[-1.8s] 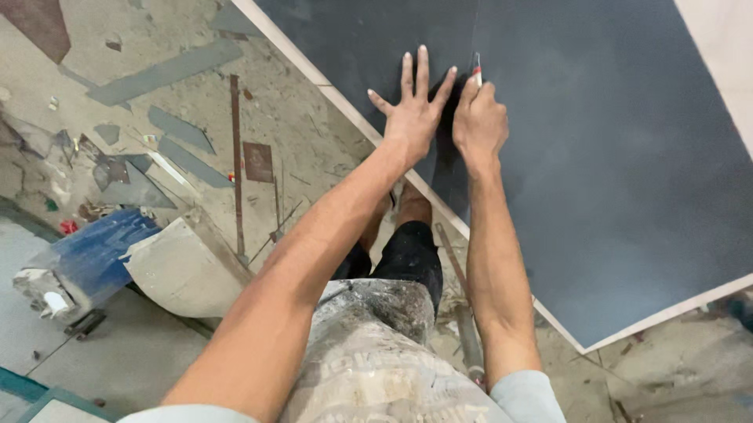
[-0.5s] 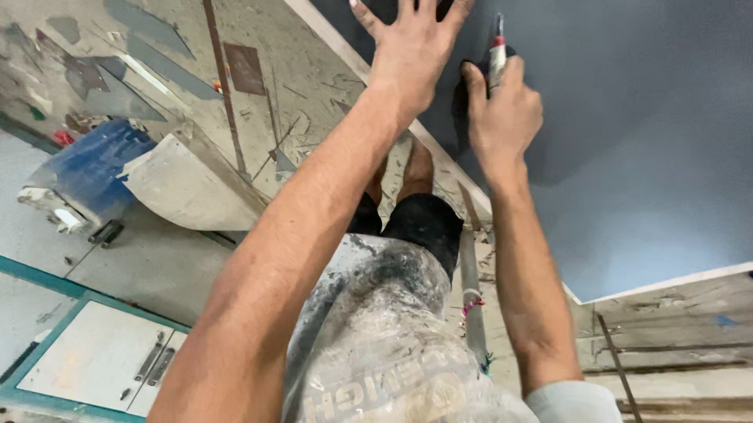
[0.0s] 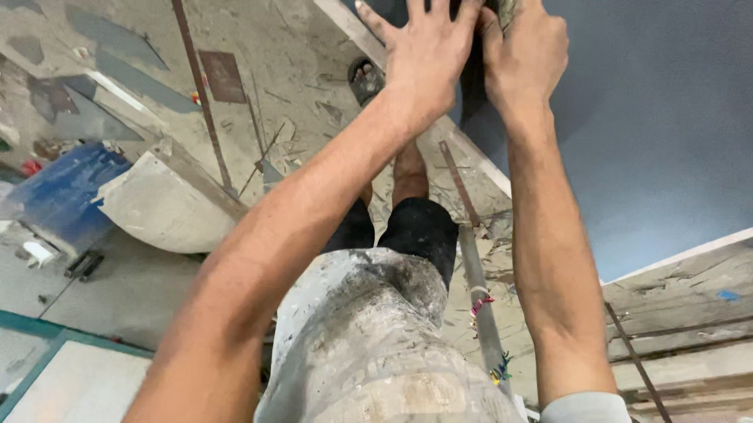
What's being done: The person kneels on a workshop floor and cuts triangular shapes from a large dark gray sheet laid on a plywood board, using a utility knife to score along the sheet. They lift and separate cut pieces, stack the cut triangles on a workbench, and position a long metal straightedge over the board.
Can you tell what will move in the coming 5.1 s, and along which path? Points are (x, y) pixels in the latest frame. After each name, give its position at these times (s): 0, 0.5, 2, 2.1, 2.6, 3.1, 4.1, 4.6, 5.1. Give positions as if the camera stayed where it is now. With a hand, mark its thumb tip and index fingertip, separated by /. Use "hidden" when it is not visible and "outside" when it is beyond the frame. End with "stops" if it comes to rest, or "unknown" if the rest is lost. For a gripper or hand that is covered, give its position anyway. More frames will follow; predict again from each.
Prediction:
red and white utility knife: (506, 11) (493, 37) outside outside (454, 157) outside outside outside outside
large dark gray sheet: (659, 129) (659, 129) (659, 129) (659, 129) (659, 129) (652, 58) outside (689, 19) outside
left hand: (431, 69)/outside (434, 66)/outside (431, 67)/outside (430, 77)/outside (428, 96)/outside (435, 86)/outside (450, 3)/outside (443, 37)/outside outside
right hand: (482, 13)/(506, 4) (487, 41)/(489, 61) outside (483, 5)/(498, 25) (460, 163)/(468, 166) outside outside outside outside

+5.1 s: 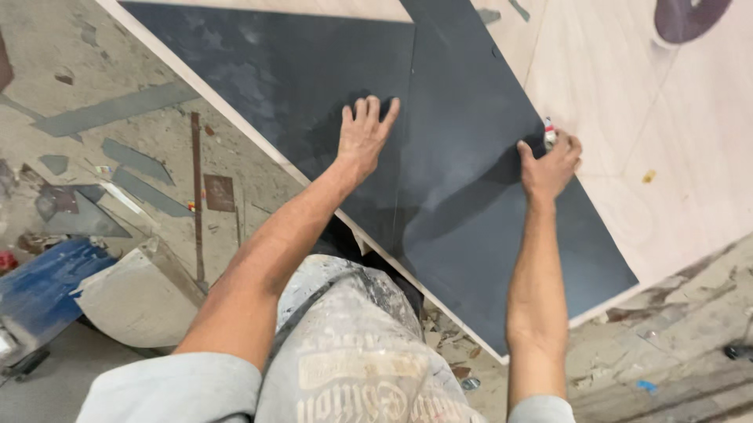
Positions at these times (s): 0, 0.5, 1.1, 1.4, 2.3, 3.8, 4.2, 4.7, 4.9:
red and white utility knife: (549, 136) (556, 138) (578, 172) (581, 149) (397, 213) (386, 217) (392, 226) (554, 244) (602, 252)
large dark gray sheet: (488, 182) (492, 186) (508, 210) (505, 203) (525, 205) stops
dark gray triangular piece: (312, 88) (312, 88) (312, 88) (312, 88) (312, 88) (320, 62) (326, 62) (513, 66) (573, 74)
left hand: (367, 146)/(393, 100) (372, 148)/(405, 97) (385, 155)/(410, 104) (383, 152)/(413, 97) (356, 162)/(328, 112) (330, 177)/(331, 171) (330, 179)/(331, 172) (314, 174)/(306, 160) (299, 160)/(295, 149)
right hand: (519, 143)/(558, 130) (532, 153)/(562, 140) (558, 179)/(578, 183) (573, 151)/(583, 154) (390, 198)/(394, 190) (366, 208)/(382, 202) (378, 213)/(398, 207) (534, 227)/(540, 228) (596, 241)/(601, 237)

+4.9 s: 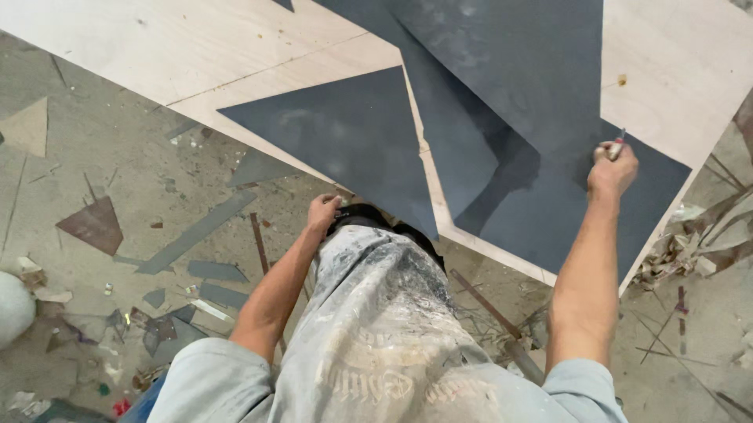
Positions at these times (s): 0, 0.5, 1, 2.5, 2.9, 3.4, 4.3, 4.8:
red and white utility knife: (615, 148) (498, 251) (501, 229) (515, 272) (526, 214) (522, 195) (569, 205) (507, 285)
large dark gray sheet: (541, 194) (531, 210) (541, 177) (546, 169) (569, 159) (591, 162) (612, 143) (612, 143)
dark gray triangular piece: (524, 59) (538, 109) (538, 109) (538, 109) (538, 109) (538, 109) hidden hidden
dark gray triangular piece with notched edge: (351, 135) (351, 146) (353, 142) (435, 198) (429, 188) (417, 192) (427, 197) (437, 201)
left hand: (345, 187)/(339, 186) (354, 183)/(352, 187) (355, 173)/(345, 183) (360, 182)/(357, 158) (397, 217)/(406, 185) (408, 245)/(408, 211) (408, 220)/(403, 224) (351, 191)/(334, 200)
right hand: (605, 143)/(607, 137) (495, 230)/(508, 228) (530, 211)/(528, 208) (500, 268)/(511, 265) (511, 205)/(524, 187) (510, 191)/(517, 167) (567, 189)/(565, 186) (510, 268)/(509, 274)

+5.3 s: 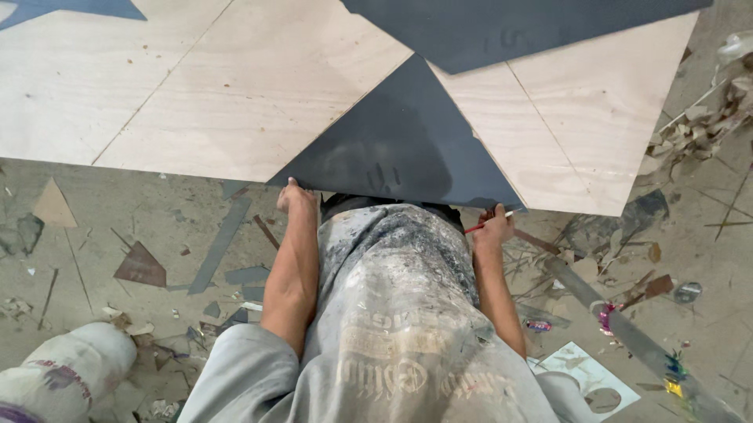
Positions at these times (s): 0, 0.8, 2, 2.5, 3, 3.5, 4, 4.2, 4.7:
red and white utility knife: (492, 221) (504, 214) (507, 212) stops

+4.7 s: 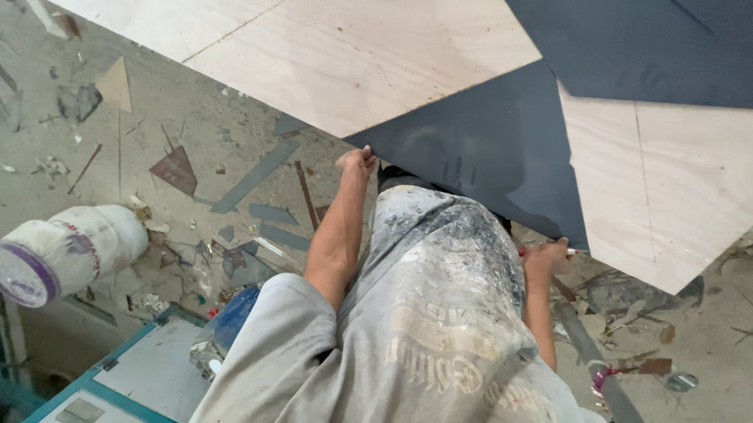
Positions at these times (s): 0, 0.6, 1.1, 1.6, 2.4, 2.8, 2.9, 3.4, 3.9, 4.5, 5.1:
red and white utility knife: (565, 251) (563, 252) (564, 249) (565, 248) (564, 246) (567, 248) (567, 247) (578, 271) (598, 133) (649, 119) (548, 275)
large dark gray sheet: (641, 52) (641, 52) (641, 52) (641, 52) (641, 52) (641, 52) (641, 52) (641, 52) (723, 38) (686, 28) (686, 28)
left hand: (370, 140)/(366, 141) (366, 143)/(363, 142) (368, 140)/(364, 141) (367, 140)/(363, 141) (361, 141)/(362, 140) (369, 135)/(338, 137) (395, 133)/(364, 116) (486, 180)/(509, 109) (474, 182)/(498, 114) (477, 181)/(502, 114) (460, 180)/(486, 109)
right hand: (571, 230)/(569, 234) (572, 233)/(573, 238) (570, 231)/(571, 237) (568, 231)/(566, 237) (566, 230)/(576, 240) (569, 229)/(576, 240) (570, 229)/(577, 240) (581, 241)/(586, 252) (612, 92)/(608, 99) (646, 96)/(643, 102) (545, 259)/(544, 261)

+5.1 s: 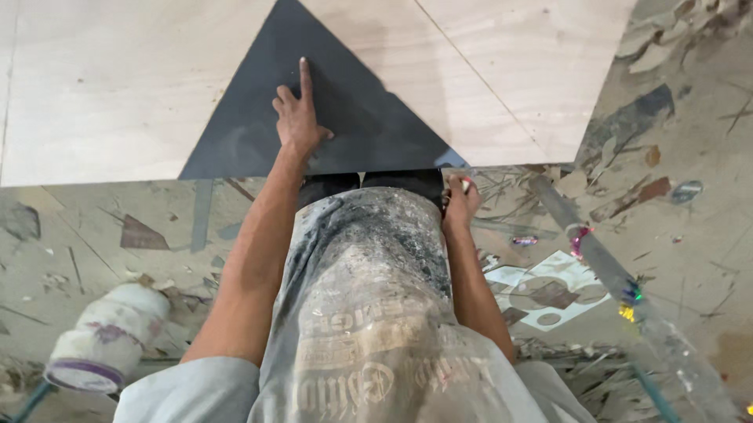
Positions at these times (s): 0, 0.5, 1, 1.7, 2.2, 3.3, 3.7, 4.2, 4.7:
red and white utility knife: (465, 186) (469, 160) (474, 158) (468, 164) (463, 156) (462, 150) (456, 162) (457, 162) (459, 157)
dark gray triangular piece with notched edge: (312, 113) (312, 113) (306, 106) (291, 118) (303, 115) (311, 108) (315, 106) (318, 105) (321, 106)
left hand: (331, 138)/(300, 56) (345, 114)/(306, 41) (199, 154)/(201, 161) (202, 145)/(204, 150) (199, 147)/(201, 149) stops
right hand: (454, 172)/(456, 173) (459, 137)/(462, 142) (475, 130)/(473, 134) (464, 139)/(475, 140) (454, 134)/(452, 141) (451, 136)/(459, 138) (450, 142)/(449, 145) (456, 137)/(452, 145) (454, 137)/(453, 145)

